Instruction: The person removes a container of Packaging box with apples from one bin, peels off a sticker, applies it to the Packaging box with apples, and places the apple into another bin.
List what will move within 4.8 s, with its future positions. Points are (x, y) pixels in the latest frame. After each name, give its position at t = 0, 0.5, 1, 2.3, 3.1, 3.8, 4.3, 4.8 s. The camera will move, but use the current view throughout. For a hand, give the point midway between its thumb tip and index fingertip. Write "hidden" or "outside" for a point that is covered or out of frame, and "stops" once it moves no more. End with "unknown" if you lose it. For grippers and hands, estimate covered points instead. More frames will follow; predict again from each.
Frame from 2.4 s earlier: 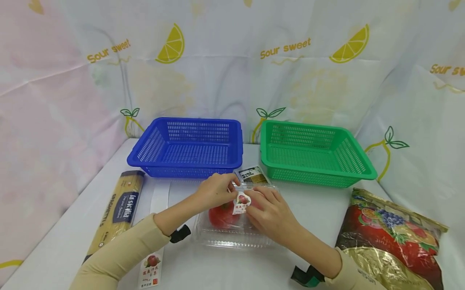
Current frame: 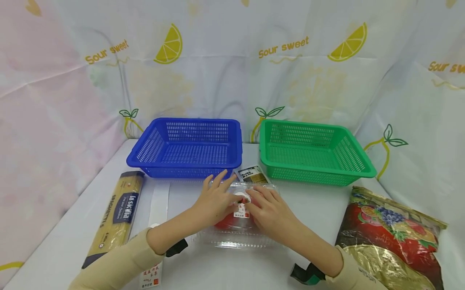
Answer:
left hand: (236, 205) (234, 218) (234, 224) (232, 233) (230, 229) (203, 204) (196, 209) (199, 211)
right hand: (244, 210) (232, 218) (238, 226) (247, 235) (246, 227) (269, 195) (277, 201) (277, 210)

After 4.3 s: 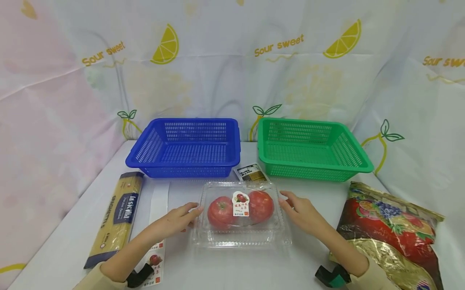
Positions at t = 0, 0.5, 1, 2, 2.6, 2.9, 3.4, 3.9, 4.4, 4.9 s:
clear plastic box of red fruit: (240, 215) (240, 215) (240, 217) (262, 190) (274, 162) (284, 154) (295, 143) (299, 136) (302, 137) (304, 141)
white fruit sticker: (240, 204) (240, 204) (241, 206) (262, 178) (276, 152) (286, 143) (296, 131) (301, 125) (302, 128) (306, 133)
left hand: (196, 207) (199, 209) (199, 213) (215, 186) (231, 158) (242, 149) (256, 135) (263, 130) (268, 136) (276, 139)
right hand: (276, 198) (276, 206) (278, 208) (303, 186) (318, 162) (326, 152) (332, 140) (334, 131) (328, 133) (333, 140)

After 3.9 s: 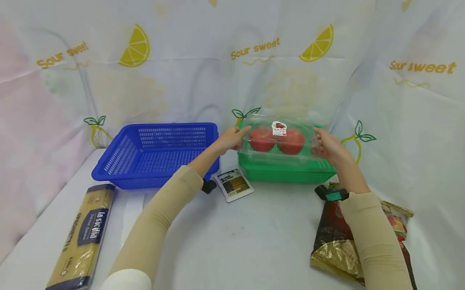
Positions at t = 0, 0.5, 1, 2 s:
clear plastic box of red fruit: (278, 140) (280, 141) (283, 145) (286, 151)
white fruit sticker: (279, 129) (281, 132) (284, 136) (287, 146)
left hand: (241, 134) (248, 140) (255, 143) (258, 155)
right hand: (311, 134) (306, 136) (310, 142) (309, 152)

